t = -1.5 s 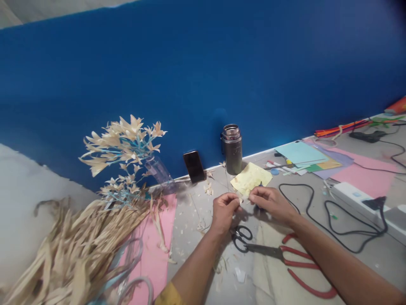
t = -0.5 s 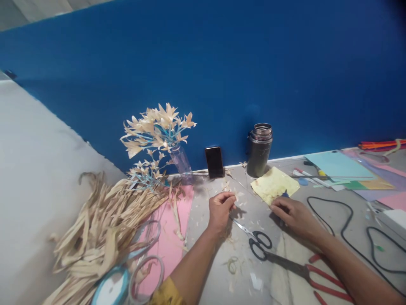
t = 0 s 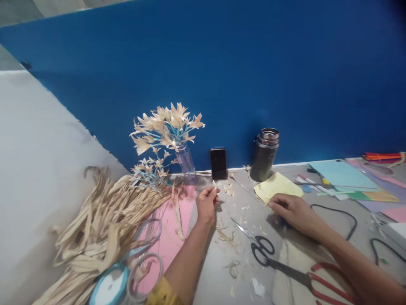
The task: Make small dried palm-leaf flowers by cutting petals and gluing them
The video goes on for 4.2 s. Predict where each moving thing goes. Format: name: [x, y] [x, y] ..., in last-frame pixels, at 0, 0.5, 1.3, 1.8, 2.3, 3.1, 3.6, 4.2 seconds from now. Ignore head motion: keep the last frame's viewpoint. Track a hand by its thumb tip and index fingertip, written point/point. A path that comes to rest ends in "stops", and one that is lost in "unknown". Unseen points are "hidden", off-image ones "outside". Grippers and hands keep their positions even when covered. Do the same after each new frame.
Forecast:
small palm-leaf flower on a thin stem: [216, 188] [212, 187] [223, 189] [261, 203] [263, 205] [275, 212] [263, 189] [262, 186]
small cut palm-leaf petal: hidden [230, 185] [246, 186] [267, 204] [269, 207] [282, 216] hidden hidden
blue hot glue gun: [285, 222] [285, 222] [285, 222] [285, 222] [285, 222] [285, 222] [291, 213] [292, 218]
left hand: [219, 187]/[218, 191] [214, 188]/[214, 192] [225, 190]/[222, 192] [267, 206]/[261, 205] [270, 209]/[264, 208] [276, 214]/[272, 215] [267, 189]/[261, 191] [266, 186]/[260, 187]
right hand: [268, 202]/[271, 210] [231, 184]/[231, 184] [250, 185]/[253, 192] [270, 211]/[267, 213] [270, 212]/[268, 217] [280, 209]/[282, 217] [300, 217]/[296, 215] [298, 222]/[298, 217]

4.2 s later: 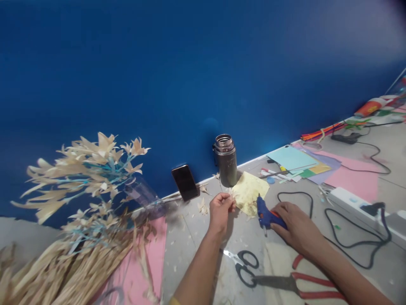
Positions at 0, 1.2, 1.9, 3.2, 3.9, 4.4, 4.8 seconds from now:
small palm-leaf flower on a thin stem: [232, 197] [240, 200] [240, 201] [243, 203] [247, 210] [249, 210] [230, 198]
blue hot glue gun: [268, 217] [274, 217] [272, 219] [264, 219] [262, 224] stops
left hand: [235, 197]/[231, 198] [239, 199]/[237, 200] [238, 199]/[236, 200] [242, 200]/[236, 200] [247, 204]/[241, 205] [248, 205]/[242, 206] [230, 196]/[225, 199]
right hand: [273, 221]/[272, 214] [276, 230]/[271, 226] [278, 232]/[270, 227] [269, 223]/[264, 215] [254, 208]/[252, 209] [260, 205]/[257, 207] [251, 217]/[254, 221]

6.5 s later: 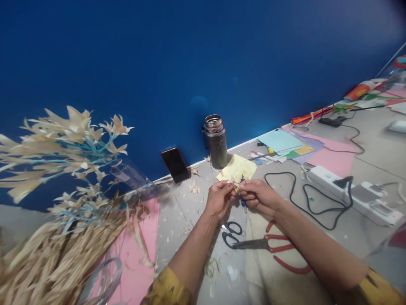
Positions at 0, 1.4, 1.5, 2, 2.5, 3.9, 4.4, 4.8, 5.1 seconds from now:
small palm-leaf flower on a thin stem: [236, 187] [242, 195] [243, 196] [242, 196] [243, 197] [241, 188] [243, 191] [244, 197] [245, 199]
left hand: [236, 185]/[233, 185] [237, 192]/[241, 195] [237, 193]/[241, 196] [237, 192]/[241, 194] [239, 193]/[241, 195] [239, 189]/[238, 187] [238, 188]/[240, 190] [243, 196]/[240, 197] [244, 199]/[243, 198]
right hand: [238, 187]/[243, 191] [249, 188]/[245, 191] [249, 188]/[245, 192] [250, 190]/[244, 194] [249, 191]/[244, 196] [247, 188]/[245, 189] [248, 187]/[251, 194] [246, 192]/[247, 198] [247, 192]/[248, 198]

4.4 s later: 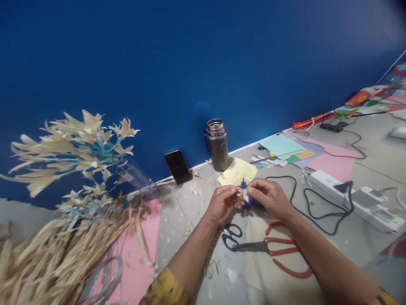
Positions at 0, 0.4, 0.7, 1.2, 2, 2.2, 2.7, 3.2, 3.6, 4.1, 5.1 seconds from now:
small palm-leaf flower on a thin stem: [244, 193] [244, 199] [245, 201] [247, 196] [246, 193] [239, 192] [241, 190] [241, 191] [240, 191] [241, 192] [239, 202]
left hand: [239, 190]/[241, 192] [243, 198]/[240, 199] [244, 201]/[244, 200] [245, 200]/[242, 201] [246, 199]/[241, 198] [241, 191]/[237, 192] [240, 190]/[241, 193] [240, 190]/[239, 193] [239, 196]/[234, 196] [241, 198]/[237, 195] [239, 206]/[236, 203]
right hand: [248, 189]/[251, 196] [246, 194]/[248, 200] [247, 194]/[248, 200] [247, 191]/[251, 198] [247, 186]/[245, 189] [246, 190]/[246, 191] [246, 191]/[244, 189] [248, 190]/[244, 192] [248, 193]/[242, 196] [245, 194]/[244, 194] [244, 199]/[242, 203]

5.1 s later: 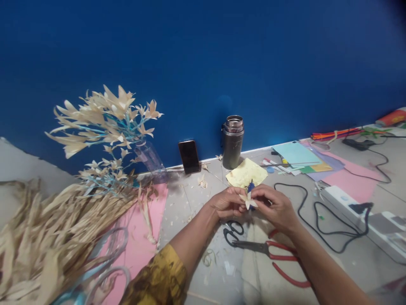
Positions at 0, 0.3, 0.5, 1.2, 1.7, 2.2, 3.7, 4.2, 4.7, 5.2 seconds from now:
small palm-leaf flower on a thin stem: [248, 200] [248, 197] [248, 196] [254, 190] [255, 191] [254, 190] [258, 188] [254, 200] [251, 200] [244, 200]
left hand: [247, 204]/[244, 201] [248, 203]/[244, 199] [249, 202]/[246, 200] [255, 196]/[249, 195] [256, 192]/[249, 192] [256, 192]/[248, 192] [248, 189]/[245, 180] [250, 199]/[252, 193] [245, 204]/[251, 200] [239, 199]/[238, 202]
right hand: [254, 198]/[251, 201] [254, 196]/[250, 199] [254, 196]/[251, 200] [259, 191]/[257, 195] [259, 191]/[256, 195] [257, 191]/[255, 196] [259, 191]/[255, 193] [252, 200]/[249, 202] [249, 203]/[246, 204] [247, 203]/[245, 204]

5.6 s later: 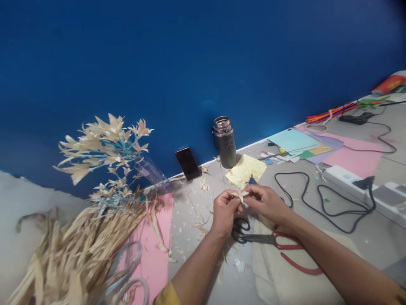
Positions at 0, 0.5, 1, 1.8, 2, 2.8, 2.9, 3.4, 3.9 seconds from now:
small palm-leaf flower on a thin stem: [241, 195] [240, 195] [235, 195] [238, 192] [218, 185] [172, 199] [172, 202] [181, 209] [181, 208]
left hand: [241, 198]/[237, 198] [242, 196]/[237, 196] [239, 193]/[235, 198] [240, 193]/[238, 196] [226, 188]/[221, 189] [179, 202]/[177, 204] [176, 203]/[175, 205] [187, 210]/[185, 214] [186, 210]/[184, 216]
right hand: [245, 199]/[243, 201] [245, 199]/[244, 202] [246, 190]/[250, 202] [246, 193]/[246, 199] [253, 184]/[254, 192] [241, 248]/[235, 247] [241, 249]/[239, 255] [207, 182]/[207, 183] [204, 182]/[206, 183]

